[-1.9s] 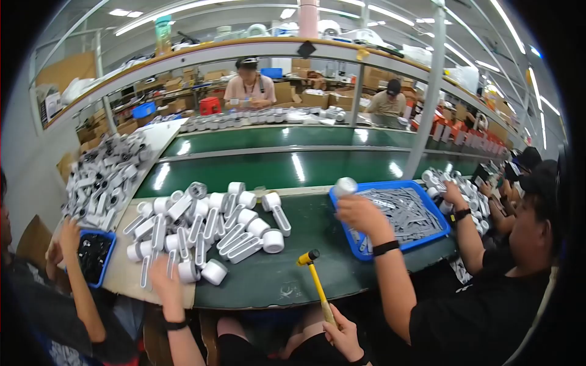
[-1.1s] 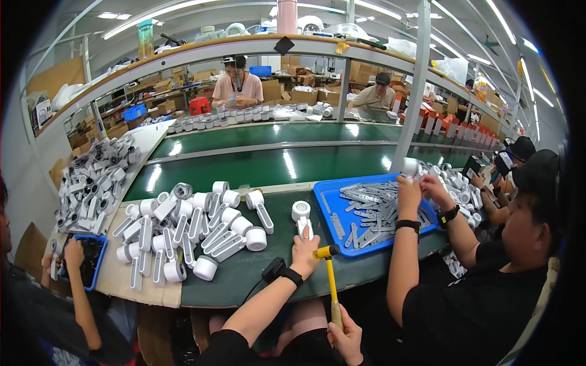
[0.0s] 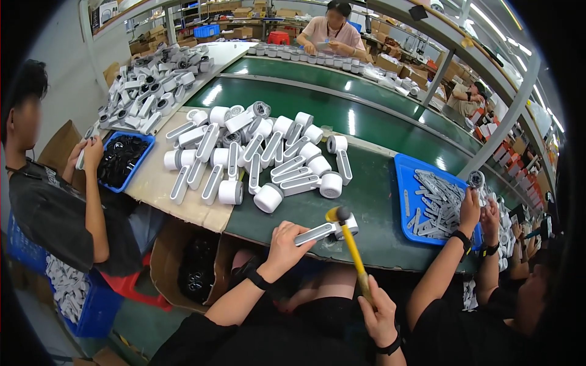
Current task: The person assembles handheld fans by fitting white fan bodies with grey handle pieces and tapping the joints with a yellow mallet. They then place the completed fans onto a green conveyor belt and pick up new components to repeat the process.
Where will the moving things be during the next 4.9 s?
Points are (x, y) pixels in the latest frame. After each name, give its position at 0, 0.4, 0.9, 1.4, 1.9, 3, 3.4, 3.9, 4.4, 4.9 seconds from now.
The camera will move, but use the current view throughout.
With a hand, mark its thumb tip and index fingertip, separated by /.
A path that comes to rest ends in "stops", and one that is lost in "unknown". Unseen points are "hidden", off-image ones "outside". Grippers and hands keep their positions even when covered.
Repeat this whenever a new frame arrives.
yellow mallet: (354, 252) (336, 261) (341, 252) (330, 258) (351, 257) (367, 255) (353, 249) (333, 255) (348, 248) (350, 245)
white handheld fan with grey strip: (327, 230) (325, 231) (322, 232) (322, 232) (323, 231) (324, 234) (314, 220) (313, 222) (316, 221) (319, 221)
left hand: (312, 242)/(307, 234) (307, 247)/(302, 236) (306, 247)/(297, 237) (305, 247)/(297, 239) (304, 247)/(300, 238) (306, 240)/(309, 230) (298, 237)/(293, 227) (298, 238)/(292, 228) unknown
right hand: (359, 300)/(367, 276) (354, 304)/(358, 280) (350, 302)/(353, 278) (350, 305)/(351, 281) (358, 301)/(363, 279) (365, 299)/(374, 275) (356, 298)/(365, 274) (348, 295)/(350, 271) (355, 289)/(362, 266) (360, 287)/(367, 264)

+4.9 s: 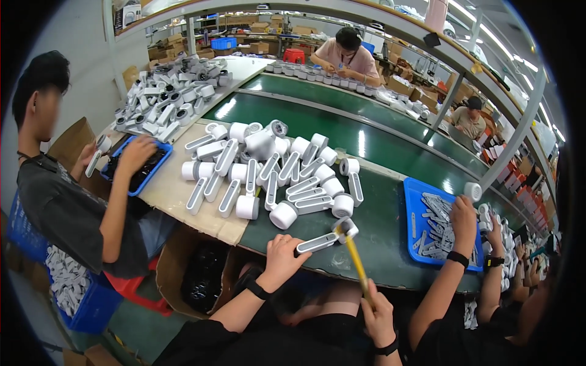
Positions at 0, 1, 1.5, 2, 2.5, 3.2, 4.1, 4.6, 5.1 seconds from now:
yellow mallet: (357, 263) (361, 272) (368, 269) (402, 287) (400, 276) (379, 270) (357, 274) (352, 273) (359, 274)
white handheld fan with grey strip: (328, 239) (249, 152) (242, 158) (242, 167) stops
white handheld fan with grey strip: (471, 197) (471, 197) (471, 197) (393, 215) (389, 212) (349, 250) stops
left hand: (309, 254)/(303, 245) (238, 166)/(241, 150) (265, 170)/(264, 152) (382, 245)/(389, 228) (383, 249)/(386, 235) (327, 257)/(323, 247) (328, 261)/(323, 251) stops
right hand: (364, 303)/(372, 281) (355, 311)/(368, 292) (357, 312)/(371, 293) (381, 322)/(396, 308) (377, 317)/(393, 300) (368, 314)/(381, 293) (361, 319)/(367, 296) (358, 320)/(365, 296) (365, 319)/(372, 296)

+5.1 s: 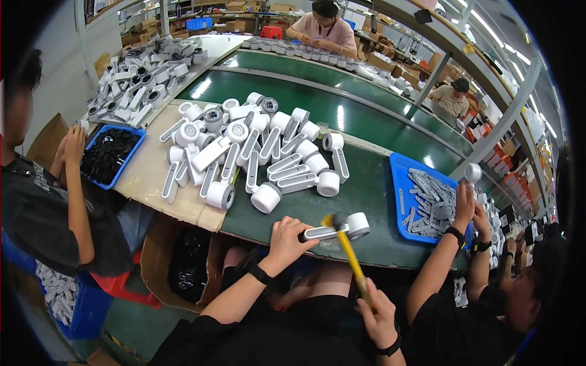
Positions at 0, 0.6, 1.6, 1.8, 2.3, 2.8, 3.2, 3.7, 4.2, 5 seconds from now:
yellow mallet: (351, 256) (351, 257) (364, 256) (379, 257) (359, 246) (338, 251) (333, 254) (350, 245) (358, 243) (350, 245)
white handheld fan with grey strip: (335, 230) (337, 230) (337, 230) (336, 229) (322, 219) (321, 220) (323, 219) (325, 219) (328, 216) (156, 158)
left hand: (316, 243)/(311, 232) (315, 243)/(311, 232) (315, 242)/(311, 231) (318, 235)/(316, 219) (304, 236)/(300, 226) (304, 237)/(300, 227) (305, 237)/(301, 227) (305, 235)/(301, 225) (319, 229)/(326, 210) (153, 172)/(149, 161)
right hand: (359, 303)/(366, 278) (361, 299)/(368, 275) (370, 297)/(378, 275) (372, 301)/(384, 277) (361, 294)/(372, 271) (352, 293)/(356, 270) (348, 295)/(351, 272) (357, 285)/(364, 262) (358, 286)/(367, 263) (344, 287)/(357, 265)

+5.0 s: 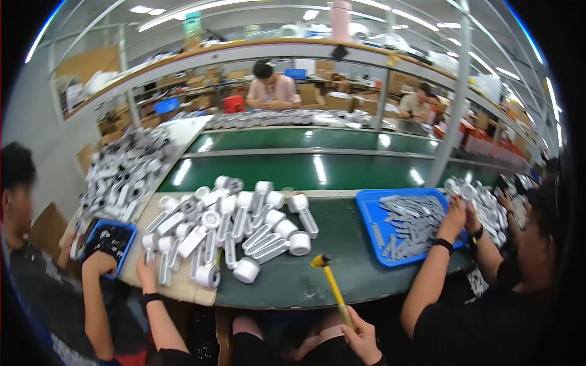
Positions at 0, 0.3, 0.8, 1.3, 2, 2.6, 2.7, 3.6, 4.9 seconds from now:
yellow mallet: (336, 291) (324, 296) (333, 260) (328, 256) (329, 257) (330, 257) (334, 260) (387, 308) (343, 289)
white handheld fan with grey strip: (465, 196) (465, 196) (465, 196) (465, 196) (465, 196) (465, 196) (465, 196) (356, 237) (289, 287)
left hand: (150, 261)/(145, 251) (155, 252)/(150, 243) (284, 282)/(282, 280) (292, 287)/(290, 285) (292, 288)/(291, 286) (287, 288)/(286, 287) (286, 287)/(285, 285) (365, 265)/(365, 249) (294, 296)/(288, 287)
right hand: (341, 329)/(348, 306) (331, 332)/(339, 311) (329, 295)/(337, 273) (326, 291)/(334, 270) (326, 291)/(334, 271) (326, 295)/(335, 274) (328, 299)/(338, 278) (373, 345)/(386, 325) (354, 332)/(355, 311)

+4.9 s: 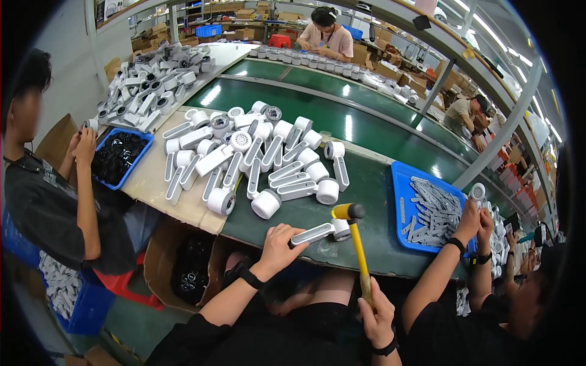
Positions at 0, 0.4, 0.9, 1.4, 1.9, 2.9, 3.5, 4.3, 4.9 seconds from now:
yellow mallet: (360, 252) (328, 264) (337, 259) (339, 258) (358, 252) (343, 260) (333, 266) (344, 262) (329, 266)
left hand: (306, 245)/(303, 233) (305, 247)/(300, 236) (306, 246)/(298, 239) (306, 247)/(298, 238) (306, 247)/(301, 238) (300, 246)/(294, 237) (301, 249)/(295, 242) stops
right hand: (356, 302)/(365, 279) (347, 304)/(352, 280) (346, 305)/(349, 281) (349, 305)/(352, 282) (360, 296)/(366, 273) (353, 303)/(360, 280) (348, 309)/(353, 285) (355, 305)/(362, 283) (337, 310)/(342, 288)

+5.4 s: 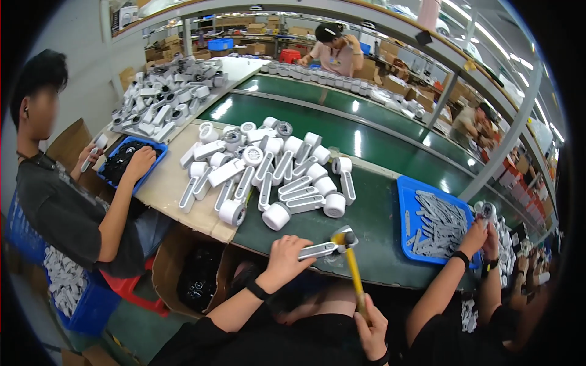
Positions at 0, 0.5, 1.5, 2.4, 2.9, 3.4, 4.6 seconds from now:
yellow mallet: (355, 274) (373, 268) (394, 274) (362, 270) (349, 272) (356, 266) (361, 270)
white handheld fan with grey strip: (328, 246) (255, 210) (174, 180) stops
white handheld fan with grey strip: (486, 216) (486, 216) (398, 218) (364, 241) (348, 238) (337, 239) (341, 239)
left hand: (315, 258)/(312, 245) (244, 227)/(242, 212) (377, 256)/(381, 240) (323, 252)/(322, 241) (325, 255)/(323, 243) (322, 258)/(316, 249) (320, 257)/(317, 247)
right hand: (355, 315)/(363, 294) (362, 311)/(376, 291) (374, 315)/(390, 297) (359, 314)/(372, 293) (358, 313)/(366, 290) (356, 314)/(363, 290) (366, 312)/(375, 290)

